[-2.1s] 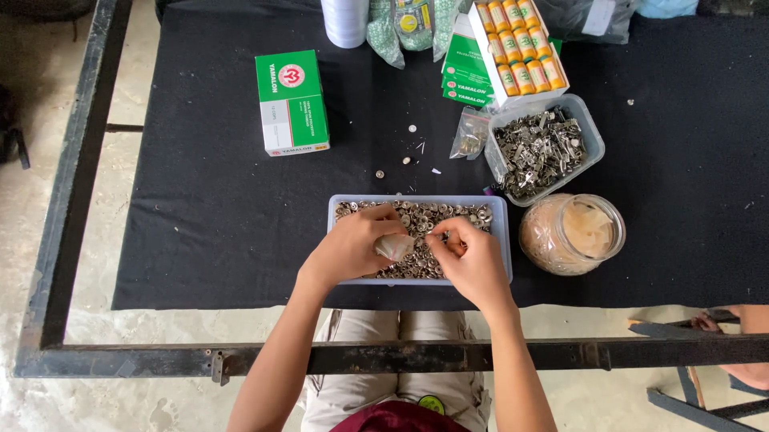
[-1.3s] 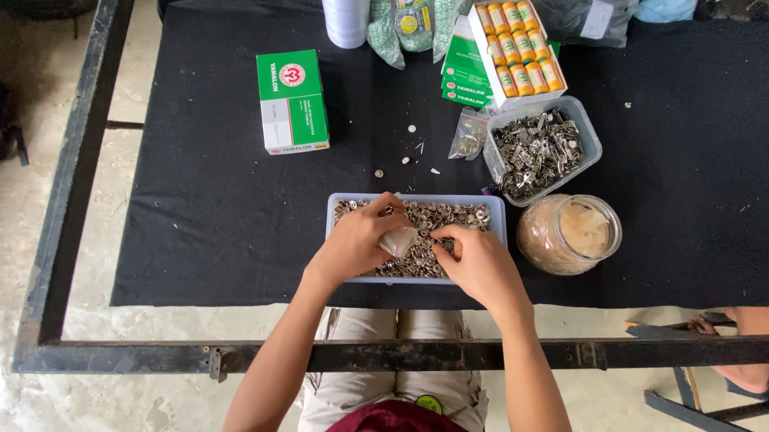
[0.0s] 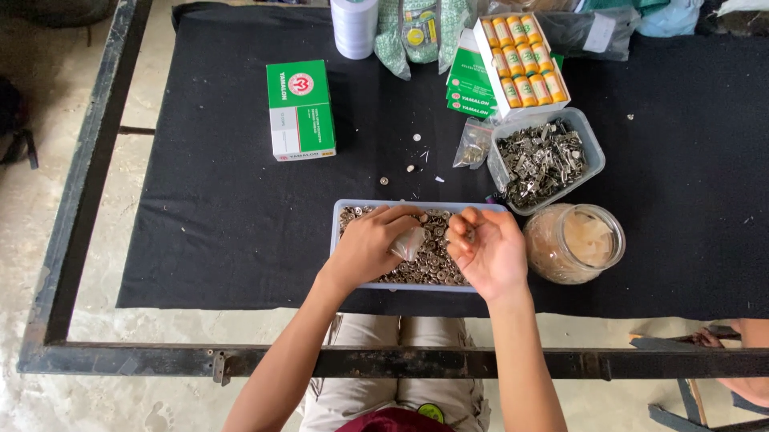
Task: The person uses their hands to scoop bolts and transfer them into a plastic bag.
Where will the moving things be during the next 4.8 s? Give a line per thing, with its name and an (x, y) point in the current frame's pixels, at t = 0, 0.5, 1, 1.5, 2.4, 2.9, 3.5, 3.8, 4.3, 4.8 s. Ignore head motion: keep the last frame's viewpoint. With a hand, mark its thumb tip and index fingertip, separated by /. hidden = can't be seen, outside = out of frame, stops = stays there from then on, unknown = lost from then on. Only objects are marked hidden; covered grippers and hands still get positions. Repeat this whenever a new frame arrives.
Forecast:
small clear plastic bag: (408, 242) (412, 242) (407, 241) (405, 238) (400, 238) (397, 230) (396, 238) (406, 242) (403, 237) (408, 242)
left hand: (405, 247)/(420, 230) (399, 246)/(418, 225) (397, 239)/(419, 226) (416, 237)/(428, 222) (419, 232)/(431, 212) (419, 226)/(419, 212) (391, 235)/(409, 228) (420, 238)/(431, 228) stops
right hand: (485, 214)/(474, 218) (434, 230)/(438, 229) (459, 222)/(451, 220) (438, 229)/(433, 228) (465, 221)/(446, 210) (463, 220)/(443, 215) (435, 245)/(431, 238) (438, 231)/(436, 226) (440, 230)/(435, 226) (435, 235)/(433, 232)

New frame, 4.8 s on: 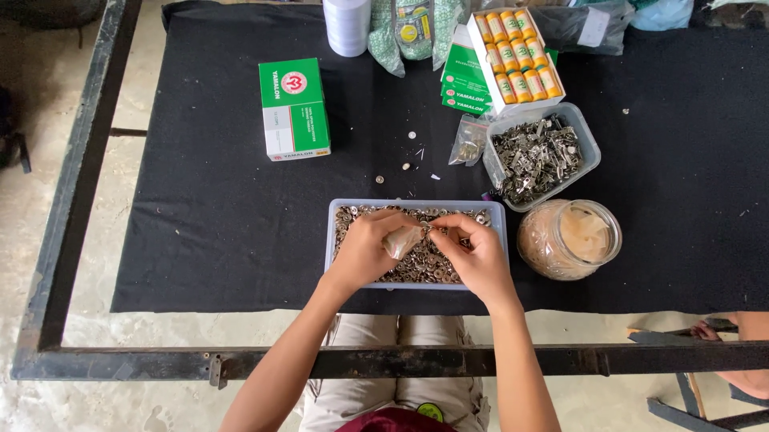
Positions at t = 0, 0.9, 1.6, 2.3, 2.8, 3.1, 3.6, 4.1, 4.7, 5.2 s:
small clear plastic bag: (402, 241) (393, 235) (399, 232) (415, 235) (414, 235) (414, 231) (410, 231) stops
small bunch of silver snap fasteners: hidden hidden hidden hidden hidden (452, 234) (437, 222) (430, 223) hidden hidden
left hand: (414, 239)/(421, 230) (423, 228)/(425, 227) (431, 234)/(431, 217) (439, 256)/(424, 223) (435, 259)/(421, 222) (427, 251)/(423, 214) (430, 247)/(424, 210) (430, 243)/(422, 211) (426, 241)/(420, 211) (424, 239)/(417, 210)
right hand: (430, 233)/(428, 230) (432, 233)/(427, 230) (438, 234)/(430, 228) (445, 233)/(439, 228) (447, 248)/(431, 226) (465, 247)/(435, 219) (445, 227)/(424, 206) (439, 234)/(424, 201) (441, 232)/(421, 200) (434, 225)/(422, 209)

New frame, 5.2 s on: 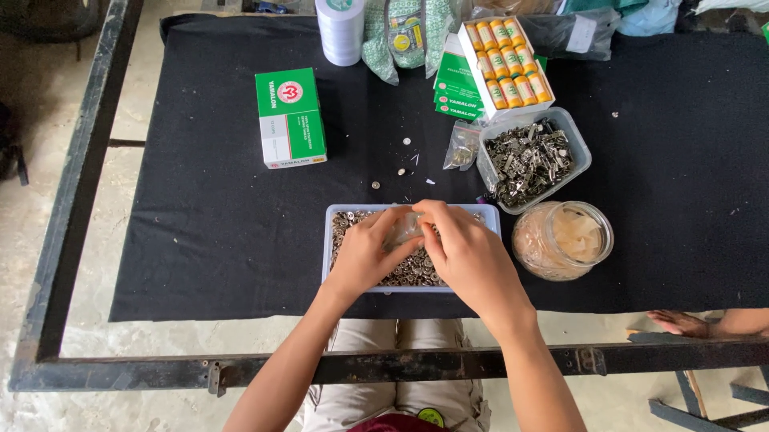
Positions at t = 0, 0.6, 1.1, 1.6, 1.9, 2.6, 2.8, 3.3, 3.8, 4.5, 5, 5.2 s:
small clear plastic bag: (405, 229) (383, 217) (376, 215) (402, 233) (398, 241) (400, 245) (396, 237) (404, 244) (405, 249) stops
left hand: (419, 242)/(412, 214) (401, 223)/(394, 195) (375, 203)/(391, 193) (415, 241)/(411, 223) (405, 244)/(410, 234) (409, 248)/(413, 232) (407, 237)/(413, 227) (412, 242)/(417, 234) (424, 245)/(429, 234) (420, 250)/(429, 241) stops
right hand: (428, 228)/(416, 213) (427, 256)/(440, 233) (440, 238)/(433, 230) (425, 249)/(427, 231) (437, 246)/(430, 234) (428, 246)/(423, 234) (443, 232)/(438, 223) (447, 234)/(445, 217) (436, 243)/(428, 233) (428, 250)/(421, 242) (428, 254)/(422, 240) (436, 252)/(425, 239)

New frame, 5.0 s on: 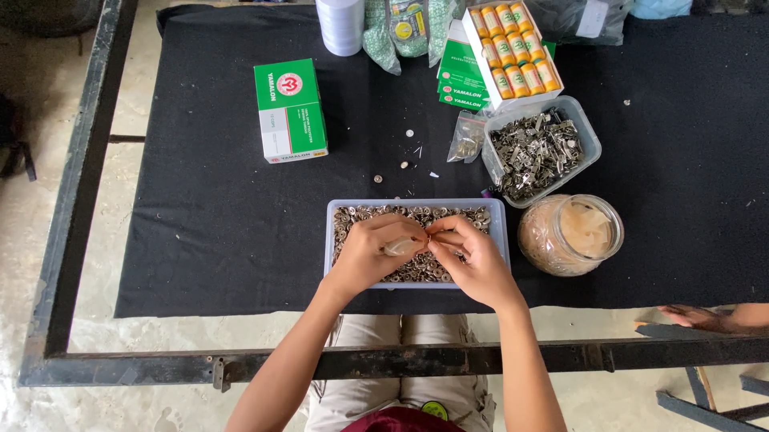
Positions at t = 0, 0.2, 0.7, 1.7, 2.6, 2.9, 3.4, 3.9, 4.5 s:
small clear plastic bag: (402, 246) (402, 245) (383, 247) (403, 243) (404, 242) (405, 231) (415, 231) (415, 240) (415, 243)
left hand: (424, 244)/(432, 238) (422, 244)/(430, 240) (397, 262)/(402, 243) (419, 245)/(429, 234) (421, 244)/(428, 227) (419, 242)/(416, 203) (418, 240)/(425, 213) (426, 259)/(428, 227) (430, 258)/(428, 230)
right hand: (430, 247)/(423, 232) (438, 245)/(427, 231) (448, 240)/(430, 234) (434, 238)/(424, 235) (432, 244)/(425, 234) (438, 235)/(430, 229) (446, 232)/(438, 226) (435, 244)/(432, 224) (429, 244)/(434, 235)

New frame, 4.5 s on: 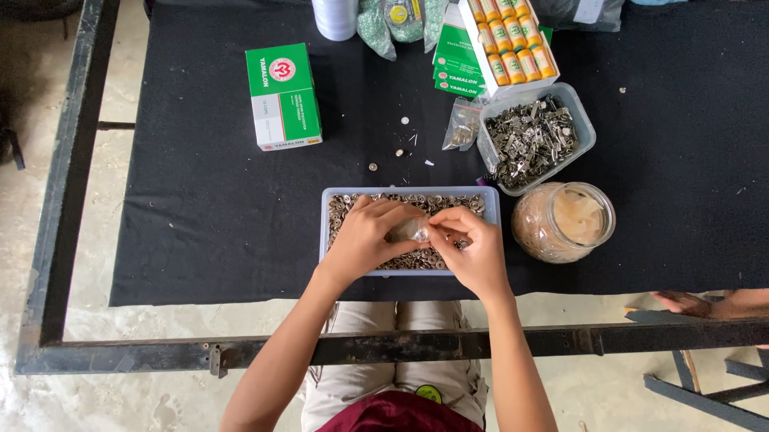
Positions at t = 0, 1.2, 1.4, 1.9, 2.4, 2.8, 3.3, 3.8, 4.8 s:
small clear plastic bag: (410, 230) (395, 198) (375, 192) (398, 204) (395, 206) (396, 218) (399, 219) (391, 221) (403, 224)
left hand: (426, 246)/(423, 218) (393, 195)/(400, 203) (371, 189)/(376, 192) (394, 207)/(397, 206) (409, 221)/(410, 189) (402, 222)/(412, 208) (404, 223)/(415, 209) (408, 224)/(419, 209) (425, 241)/(423, 211)
right hand: (425, 232)/(429, 223) (421, 229)/(419, 202) (418, 228)/(420, 200) (423, 227)/(419, 212) (430, 222)/(427, 216) (429, 222)/(430, 217) (428, 223)/(425, 219) (430, 231)/(419, 219) (427, 229)/(426, 222)

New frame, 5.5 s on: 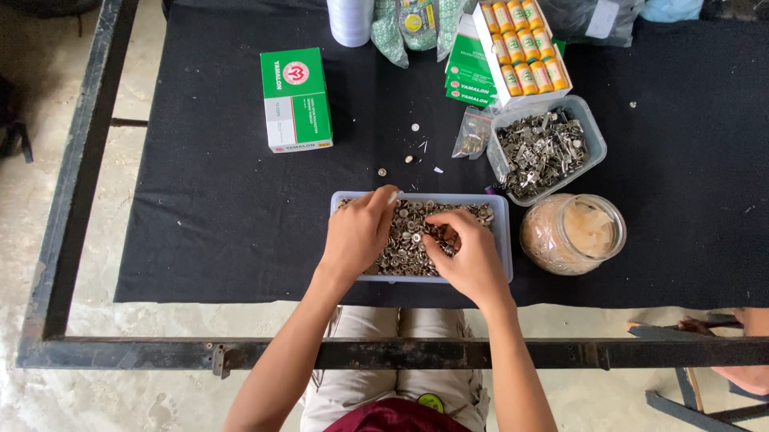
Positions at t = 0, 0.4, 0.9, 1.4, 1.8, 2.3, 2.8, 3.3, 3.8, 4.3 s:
small clear plastic bag: (392, 197) (413, 210) (398, 211) (407, 228) (407, 230) (410, 226) (413, 228) (400, 203) (408, 212) (411, 217)
left hand: (391, 206)/(400, 189) (419, 207)/(427, 210) (415, 221)/(415, 189) (406, 237)/(423, 212) (415, 232)/(427, 220) (430, 239)/(428, 209) (434, 245)/(429, 214) (415, 211)/(404, 198) (412, 211)/(418, 202) (415, 216)/(426, 207)
right hand: (425, 235)/(426, 220) (427, 238)/(428, 223) (436, 232)/(431, 217) (434, 230)/(429, 223) (430, 235)/(428, 224) (439, 226)/(438, 226) (430, 233)/(430, 230) (424, 233)/(427, 211) (432, 231)/(432, 214) (433, 228)/(427, 218)

